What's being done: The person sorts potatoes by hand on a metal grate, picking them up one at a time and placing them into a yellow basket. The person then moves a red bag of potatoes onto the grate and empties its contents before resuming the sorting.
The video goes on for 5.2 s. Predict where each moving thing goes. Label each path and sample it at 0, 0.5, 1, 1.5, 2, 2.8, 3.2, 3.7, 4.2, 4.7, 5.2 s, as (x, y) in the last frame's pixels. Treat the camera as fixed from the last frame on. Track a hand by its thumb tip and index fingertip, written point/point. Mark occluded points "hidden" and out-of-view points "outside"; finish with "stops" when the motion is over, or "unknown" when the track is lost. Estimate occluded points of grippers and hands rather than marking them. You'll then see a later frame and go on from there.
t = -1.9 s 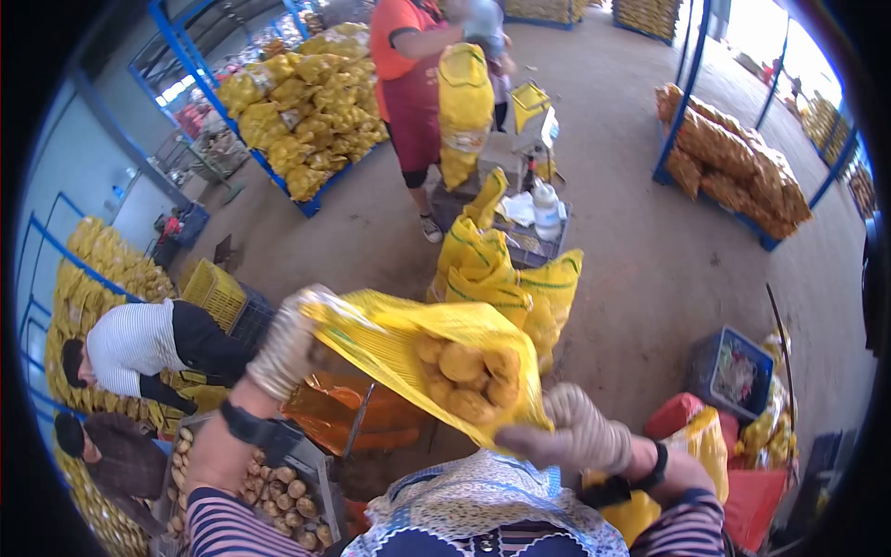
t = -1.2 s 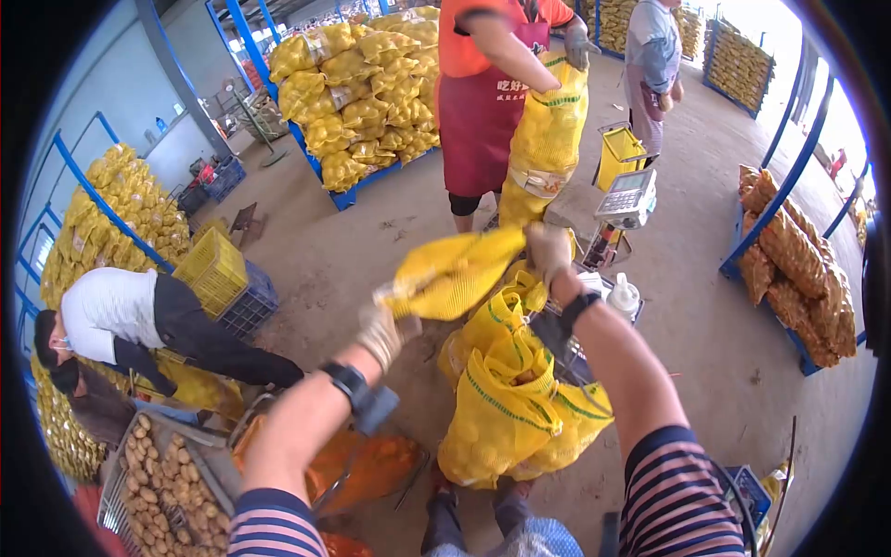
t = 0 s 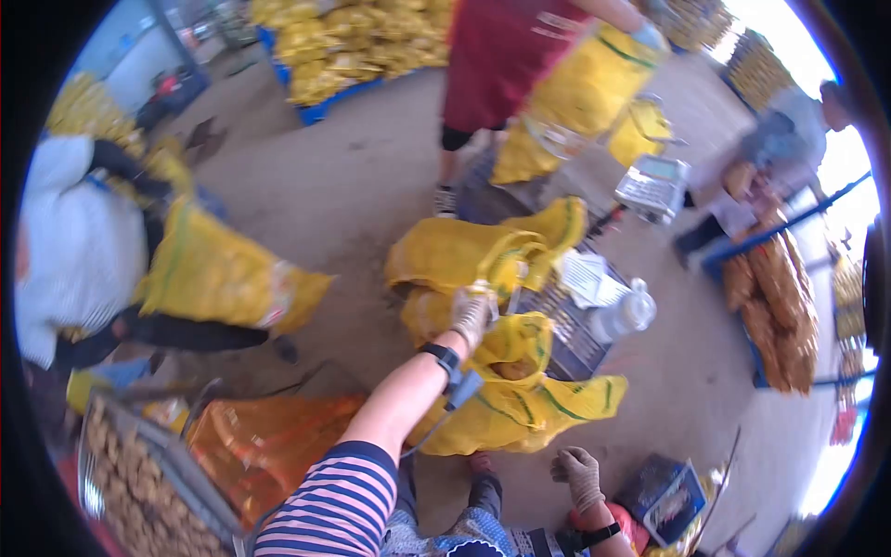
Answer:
yellow mesh bag of potatoes: (452, 255) (417, 274) stops
knobbly potato: hidden hidden hidden hidden hidden (147, 524) outside hidden hidden hidden hidden
left hand: (489, 289)/(485, 287) outside outside outside outside outside outside outside outside outside outside
right hand: (563, 453)/(559, 453) outside unknown

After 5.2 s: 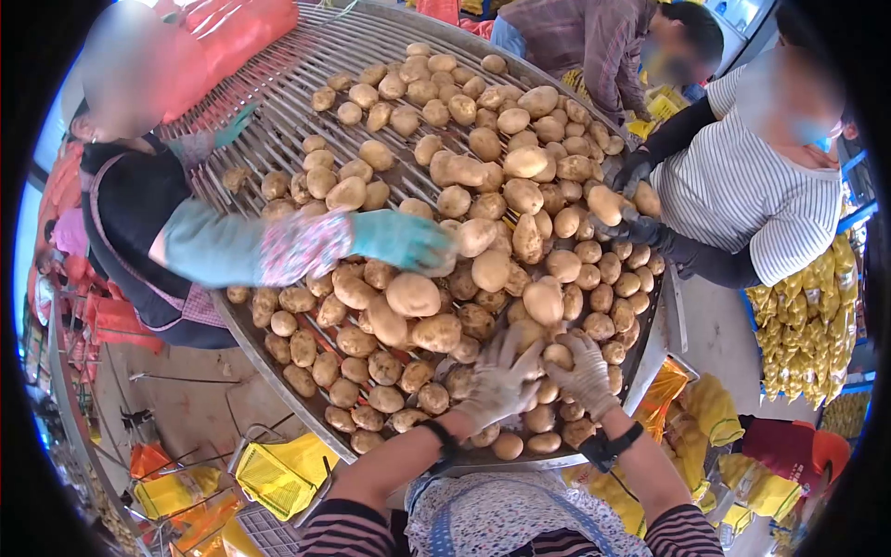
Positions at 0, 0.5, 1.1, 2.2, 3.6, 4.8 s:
handful of small potatoes: hidden hidden hidden (457, 368) (327, 464) (270, 455)
left hand: (541, 388)/(539, 341) (438, 347)/(432, 332) (432, 393)/(423, 371) (415, 351)/(454, 338) (296, 450)/(315, 435) (256, 429)/(265, 428)
right hand: (547, 366)/(557, 337) (468, 338)/(462, 329) (455, 337)/(442, 329) (506, 300)/(509, 257) (312, 389)/(317, 376) (400, 408)/(381, 389)

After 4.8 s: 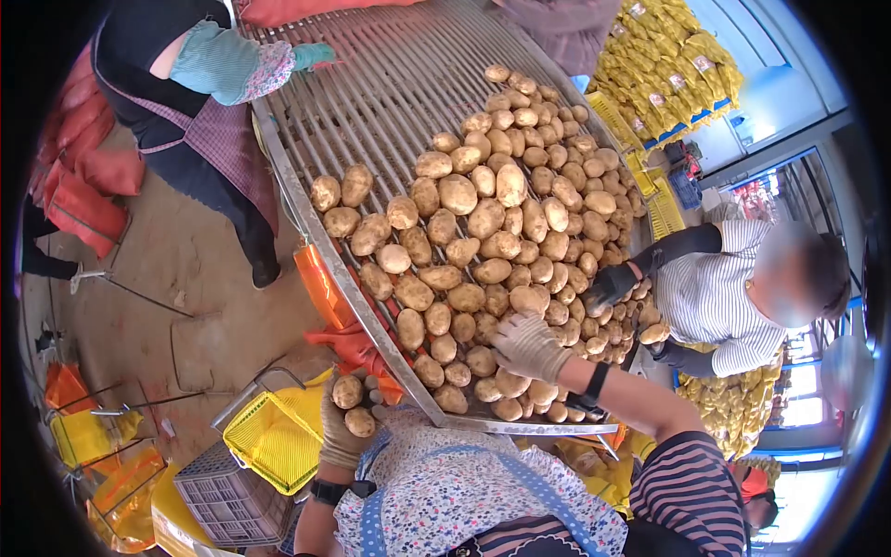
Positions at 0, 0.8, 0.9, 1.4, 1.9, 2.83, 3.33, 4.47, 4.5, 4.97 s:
handful of small potatoes: (354, 407) (378, 380) (373, 374) (364, 412) (428, 507) outside outside hidden hidden hidden
small round potato: hidden hidden hidden hidden (534, 307) outside hidden hidden hidden hidden
left hand: (331, 373)/(358, 372) (342, 347)/(387, 341) (330, 345)/(377, 336) (315, 401)/(358, 373) (395, 516)/(412, 490) outside outside (407, 450)/(409, 448) (409, 444)/(415, 442) (426, 404)/(435, 403)
right hand: (513, 361)/(497, 342) (467, 319)/(459, 292) (438, 305)/(430, 279) (424, 261)/(411, 233) (531, 359)/(524, 343) outside outside (526, 420)/(508, 422) (523, 419)/(507, 422) (506, 404)/(492, 389)

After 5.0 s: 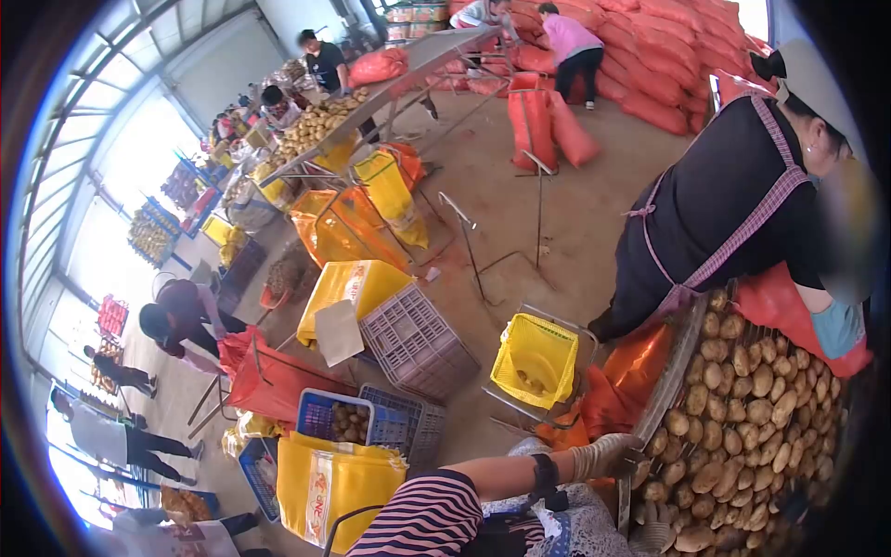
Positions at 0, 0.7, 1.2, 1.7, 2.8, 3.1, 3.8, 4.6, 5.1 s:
oval potato: hidden (621, 463) (625, 453) hidden (632, 380) (545, 363) hidden hidden hidden
plump oblong potato: hidden hidden hidden (718, 469) (694, 397) (565, 383) hidden hidden hidden
smooth oval potato: hidden hidden hidden hidden hidden hidden hidden (698, 477) (670, 467)
very large potato: hidden hidden hidden hidden hidden hidden hidden (803, 448) (771, 454)
left hand: (642, 442)/(641, 450) (641, 443)/(645, 453) (644, 432)/(647, 440) (711, 483)/(711, 458) (632, 351)/(655, 368) (558, 364)/(572, 360) (640, 375)/(646, 382) (716, 447)/(716, 466) (685, 435)/(690, 450)
right hand: (640, 516)/(652, 497) (655, 458)/(673, 438) (704, 522)/(720, 506) (720, 467)/(727, 456) (712, 378)/(707, 378) (634, 376)/(638, 373) (751, 401)/(759, 380) (775, 455)/(792, 438) (758, 470)/(778, 443)

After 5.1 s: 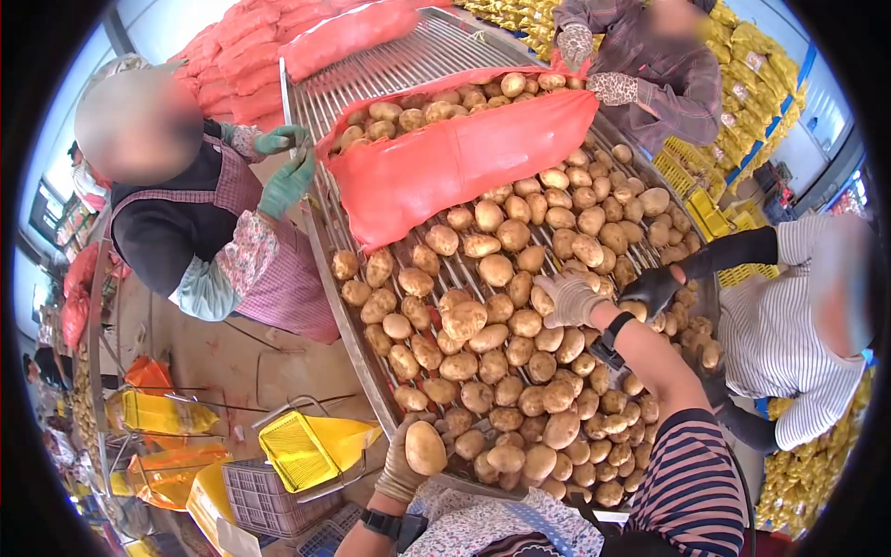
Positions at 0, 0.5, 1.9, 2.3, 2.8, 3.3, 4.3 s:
smooth oval potato: (425, 448) (357, 475) hidden hidden hidden hidden hidden
very large potato: (546, 297) (359, 428) (328, 462) (506, 523) (590, 514) (590, 517) (616, 528)
left hand: (405, 416)/(428, 417) (340, 440)/(360, 421) (286, 443)/(283, 414) (483, 519)/(513, 473) (594, 525)/(622, 479) (628, 500)/(633, 466) (587, 552)/(628, 492)
right hand: (547, 324)/(542, 280) (369, 430)/(370, 396) (329, 499)/(354, 427) outside/(553, 483) (577, 556)/(621, 473) (597, 555)/(615, 475) (640, 532)/(659, 482)

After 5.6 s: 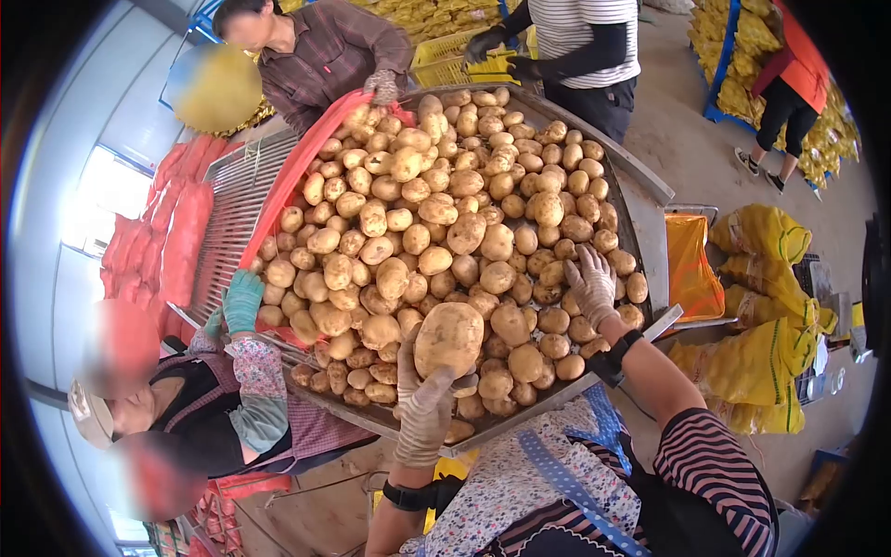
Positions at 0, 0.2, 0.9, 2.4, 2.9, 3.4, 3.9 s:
very large potato: (448, 343) (455, 344) (413, 348) (501, 338) (472, 354) (483, 319) (492, 306)
large pale blemished potato: hidden hidden hidden (666, 245) (653, 237) (669, 206) (656, 168)
left hand: (449, 370)/(426, 325) (469, 373)/(428, 325) (420, 372)/(392, 337) (508, 371)/(471, 318) (472, 377)/(450, 331) (465, 327)/(475, 325) (473, 317)/(479, 304)
right hand: (565, 264)/(580, 247) (490, 315)/(494, 259) (474, 255)/(473, 205) (517, 344)/(531, 278) (639, 252)/(650, 224) (662, 231)/(665, 207) (649, 203)/(647, 173)

